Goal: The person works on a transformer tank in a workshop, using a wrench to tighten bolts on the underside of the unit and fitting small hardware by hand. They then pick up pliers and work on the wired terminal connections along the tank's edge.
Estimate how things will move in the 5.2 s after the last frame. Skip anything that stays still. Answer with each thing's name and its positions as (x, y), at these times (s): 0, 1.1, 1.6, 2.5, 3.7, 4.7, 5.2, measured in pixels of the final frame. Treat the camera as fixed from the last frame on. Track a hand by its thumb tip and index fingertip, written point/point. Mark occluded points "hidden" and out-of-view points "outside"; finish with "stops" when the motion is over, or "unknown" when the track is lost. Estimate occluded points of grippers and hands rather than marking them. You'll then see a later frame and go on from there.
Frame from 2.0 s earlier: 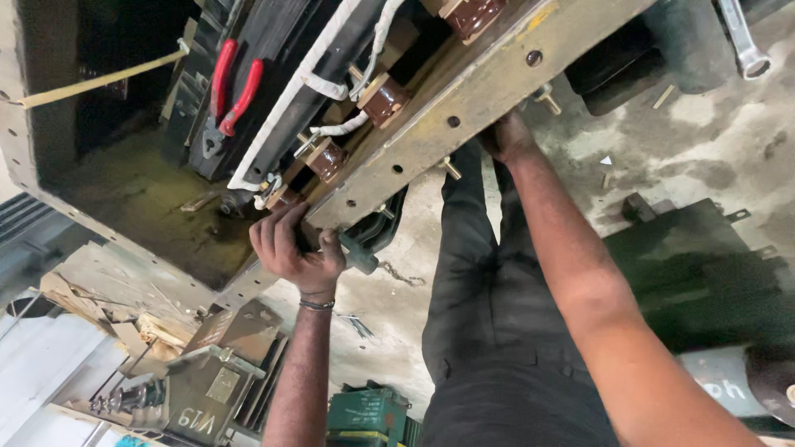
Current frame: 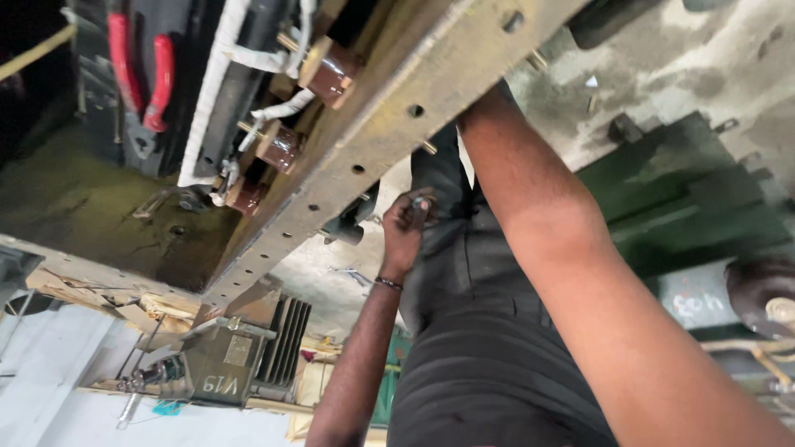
small metal washer: (422, 202) (421, 229) (208, 108) (270, 51) hidden hidden hidden
left hand: (426, 203)/(430, 192) (426, 228)/(424, 218) (209, 117)/(192, 89) (268, 81)/(274, 35) (311, 9)/outside (436, 52)/(407, 53) outside/(382, 2)
right hand: outside (451, 202)/(435, 182) (464, 163)/(461, 139) (409, 36)/outside (344, 8)/outside (553, 156)/(560, 145) (570, 188)/(576, 180)

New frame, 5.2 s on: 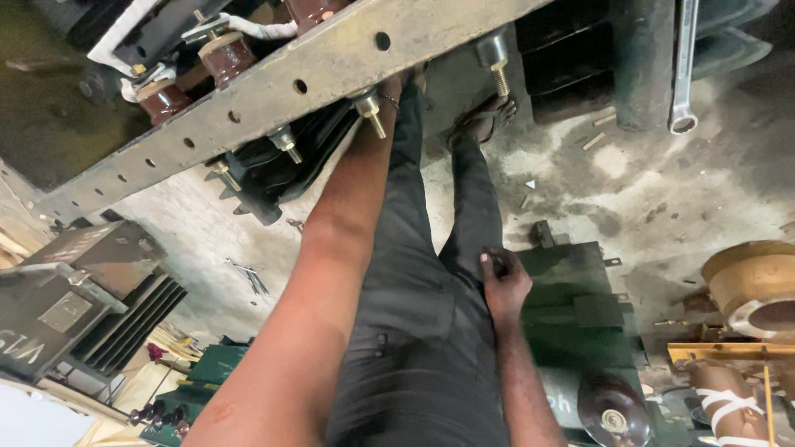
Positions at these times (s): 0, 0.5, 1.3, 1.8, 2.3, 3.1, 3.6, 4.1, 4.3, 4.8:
small brass nut: hidden hidden hidden (458, 236) (330, 199) (184, 82) outside outside outside outside
left hand: (411, 23)/(392, 24) (404, 38)/(390, 38) (428, 110)/(425, 106) (457, 242)/(464, 234) (321, 188)/(356, 177) (217, 150)/(232, 131) (337, 255)/(343, 243) (407, 284)/(414, 274) (398, 283)/(403, 273) (380, 276)/(386, 265)
right hand: (486, 256)/(493, 251) (488, 256)/(494, 252) (493, 242)/(498, 233) (465, 247)/(448, 231) (334, 216)/(293, 199) (201, 82)/(155, 66) outside (228, 6)/(219, 7) (224, 15)/outside (213, 15)/outside

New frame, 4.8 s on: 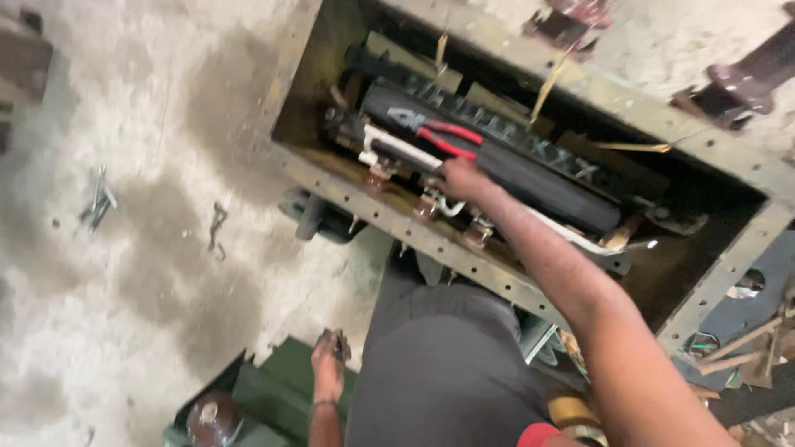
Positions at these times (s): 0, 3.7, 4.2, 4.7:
right hand: (425, 185)/(432, 176) (437, 167)/(441, 164) (420, 174)/(442, 169) (413, 175)/(435, 173)

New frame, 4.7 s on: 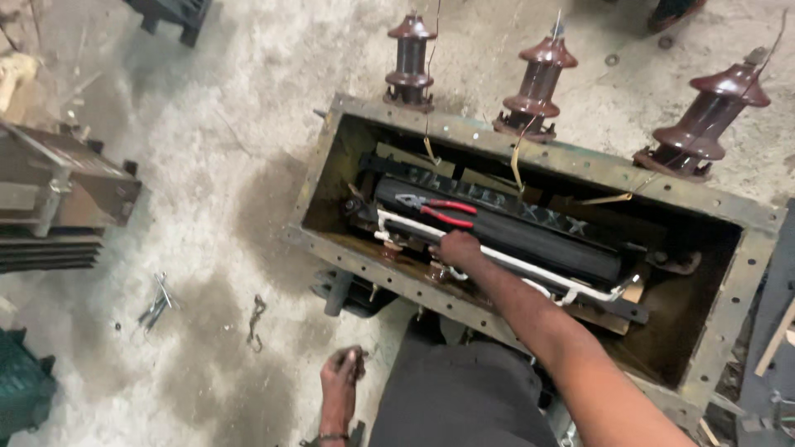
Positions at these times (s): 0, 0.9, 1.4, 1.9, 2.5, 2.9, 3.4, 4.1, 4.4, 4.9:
small brass nut: hidden (516, 295) (499, 282) stops
left hand: (353, 351)/(360, 350) (444, 307)/(446, 303) (362, 344)/(365, 344) (359, 381)/(362, 380) (366, 419)/(369, 425) (365, 408)/(369, 409) (366, 417)/(369, 420) (369, 411)/(372, 413) (368, 411)/(371, 411) (374, 414)/(376, 404)
right hand: (423, 250)/(443, 247) (517, 295)/(518, 292) (501, 285)/(498, 275) (498, 283)/(490, 275) (498, 285)/(496, 278) (487, 284)/(511, 275) (500, 285)/(504, 277) (502, 262)/(515, 277) (493, 285)/(496, 274) (489, 284)/(499, 278)

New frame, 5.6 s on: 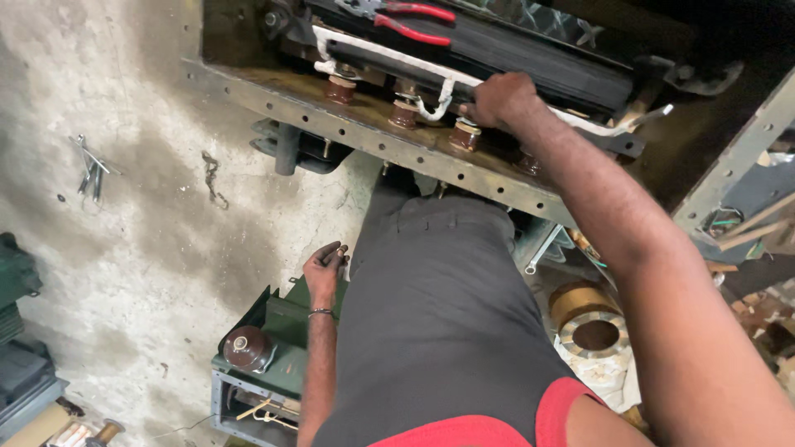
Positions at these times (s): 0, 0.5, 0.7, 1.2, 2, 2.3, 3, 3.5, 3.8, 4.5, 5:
left hand: (342, 251)/(339, 243) (339, 237)/(337, 231) (338, 225)/(336, 218) (340, 199)/(338, 194) (416, 219)/(416, 208) (467, 236)/(467, 228) (367, 200)/(368, 193) (329, 168)/(331, 164) (344, 165)/(348, 160) (426, 51)/(430, 3) (409, 34)/outside
right hand: (463, 112)/(479, 103) (461, 109)/(464, 99) (456, 108)/(471, 101) (475, 158)/(488, 151) (454, 249)/(462, 235) (467, 245)/(471, 237) (488, 213)/(502, 209) (506, 209)/(508, 209) (525, 206)/(500, 205) (531, 217)/(505, 216) (522, 288)/(514, 285)

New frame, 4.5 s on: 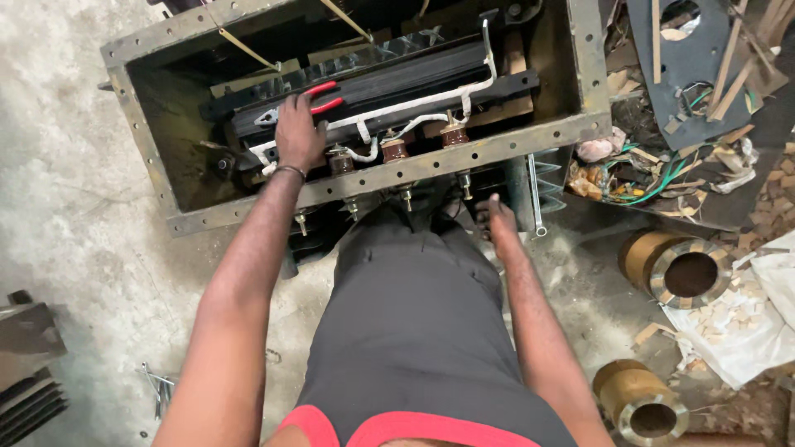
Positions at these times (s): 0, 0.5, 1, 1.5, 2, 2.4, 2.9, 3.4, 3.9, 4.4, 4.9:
red-handled pliers: (299, 106) (305, 108) (389, 128) (474, 125) (472, 129) (470, 113) (468, 113) (467, 114) (471, 124) (487, 139) (491, 123)
left hand: (328, 120)/(309, 89) (317, 122)/(310, 88) (390, 149)/(417, 135) (467, 126)/(454, 103) (467, 128)/(466, 125) (465, 108)/(465, 110) (461, 109)/(462, 111) (463, 106)/(460, 109) (493, 134)/(466, 142) (504, 157)/(488, 161) (504, 137)/(502, 148)
right hand: (492, 187)/(474, 202) (534, 252)/(527, 255) (449, 170)/(464, 155) (481, 161)/(464, 155) (482, 140)/(460, 142) (474, 125)/(457, 126) (468, 123)/(447, 120) (465, 131)/(447, 131) (448, 166)/(443, 156) (465, 181)/(465, 171) (468, 158)/(473, 152)

